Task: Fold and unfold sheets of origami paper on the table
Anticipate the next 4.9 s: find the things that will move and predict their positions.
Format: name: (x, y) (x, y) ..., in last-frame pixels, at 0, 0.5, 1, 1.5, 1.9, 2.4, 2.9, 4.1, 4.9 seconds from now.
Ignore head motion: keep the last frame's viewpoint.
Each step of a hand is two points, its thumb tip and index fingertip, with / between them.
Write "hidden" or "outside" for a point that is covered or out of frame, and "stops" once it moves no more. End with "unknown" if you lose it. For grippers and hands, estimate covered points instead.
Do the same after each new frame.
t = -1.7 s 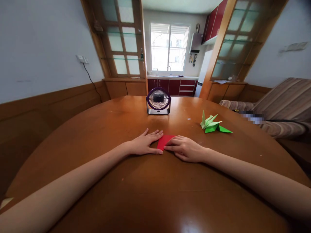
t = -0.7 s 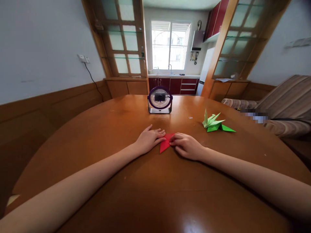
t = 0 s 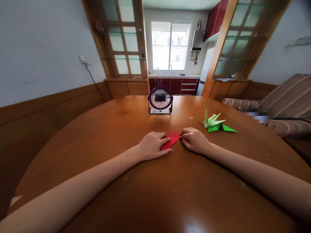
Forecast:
red origami paper: (169, 140) (171, 139) (173, 131) (175, 133) (174, 134) (172, 131) (169, 135) (167, 138) (167, 137)
left hand: (172, 151)/(170, 142) (170, 145)/(171, 141) (169, 139)/(174, 136) (173, 143)/(173, 135) (169, 137)/(170, 133) (167, 137)/(170, 132) (167, 135)/(166, 127) (172, 149)/(172, 131) (172, 140)/(170, 135)
right hand: (182, 139)/(179, 141) (185, 134)/(183, 134) (178, 134)/(179, 140) (177, 135)/(175, 139) (177, 137)/(173, 137) (178, 137)/(177, 140) (176, 139)/(174, 133) (176, 142)/(171, 139) (177, 137)/(176, 138)

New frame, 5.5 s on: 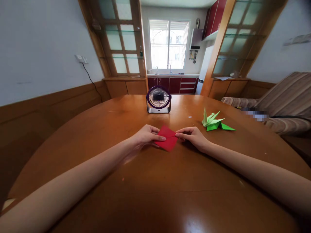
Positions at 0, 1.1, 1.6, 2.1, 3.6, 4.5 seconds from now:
red origami paper: (167, 138) (166, 144) (164, 139) (165, 141) (169, 145) (169, 144)
left hand: (168, 140)/(167, 137) (167, 141)/(165, 139) (163, 139)/(162, 133) (162, 139)/(164, 136) (169, 153)/(172, 141) (169, 154)/(176, 150)
right hand: (176, 135)/(175, 136) (175, 138)/(175, 132) (174, 143)/(169, 142) (173, 145)/(167, 143) (172, 153)/(170, 145) (179, 155)/(175, 156)

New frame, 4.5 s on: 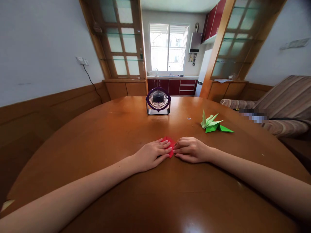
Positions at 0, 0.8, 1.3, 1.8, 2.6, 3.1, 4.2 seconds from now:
red origami paper: (169, 146) (168, 146) (169, 148) (168, 136) (166, 131) (166, 132) (165, 139)
left hand: (169, 155)/(176, 152) (167, 149)/(168, 138) (166, 150)/(167, 141) (161, 139)/(166, 137) (157, 141)/(161, 139) (151, 132)/(152, 131) (148, 137)/(146, 138)
right hand: (178, 156)/(174, 158) (179, 144)/(183, 150) (175, 142)/(172, 142) (176, 139)/(171, 137) (178, 141)/(173, 139) (182, 132)/(178, 130) (182, 136)/(182, 132)

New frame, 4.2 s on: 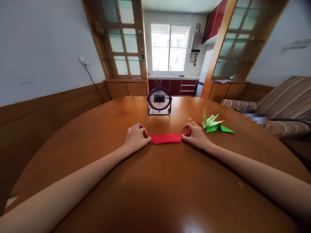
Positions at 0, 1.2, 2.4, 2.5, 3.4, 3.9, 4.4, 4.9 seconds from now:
left hand: (149, 136)/(147, 137) (169, 147)/(169, 136) (166, 138)/(170, 138) (166, 138)/(170, 138) (160, 135)/(163, 135) (160, 137)/(160, 139) (162, 142)/(164, 138) (163, 141)/(168, 135)
right hand: (182, 135)/(183, 132) (176, 143)/(170, 140) (174, 143)/(170, 143) (174, 143)/(171, 143) (174, 149)/(165, 148) (180, 140)/(175, 133) (177, 142)/(172, 136) (177, 143)/(171, 135)

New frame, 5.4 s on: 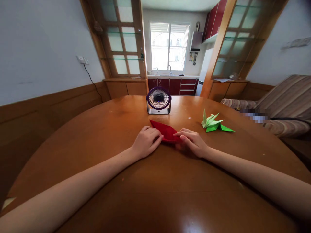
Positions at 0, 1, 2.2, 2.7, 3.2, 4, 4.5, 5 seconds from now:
red origami paper: (166, 132) (163, 136) (164, 137) (162, 133) (164, 135) (165, 138) (167, 141) (164, 143)
left hand: (163, 136)/(161, 139) (167, 139)/(165, 134) (165, 136)/(168, 137) (166, 134)/(167, 136) (170, 138)/(169, 136) (171, 142)/(171, 133) (169, 140)/(168, 138) (166, 140)/(167, 139)
right hand: (180, 137)/(173, 138) (178, 151)/(168, 141) (177, 147)/(170, 140) (178, 141)/(176, 137) (177, 139)/(176, 140) (175, 142)/(171, 132) (179, 136)/(179, 132) (179, 139)/(174, 136)

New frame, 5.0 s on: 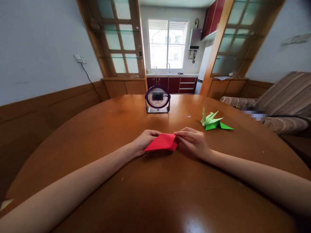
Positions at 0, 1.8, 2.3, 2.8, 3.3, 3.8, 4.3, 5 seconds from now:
red origami paper: (163, 142) (163, 137) (163, 139) (161, 137) (160, 139) (161, 141) (161, 136) (166, 140)
right hand: (179, 137)/(173, 135) (176, 144)/(173, 142) (175, 144)/(172, 142) (177, 141)/(173, 139) (177, 145)/(174, 143) (176, 149)/(173, 150) (178, 141)/(173, 140) (178, 144)/(172, 142)

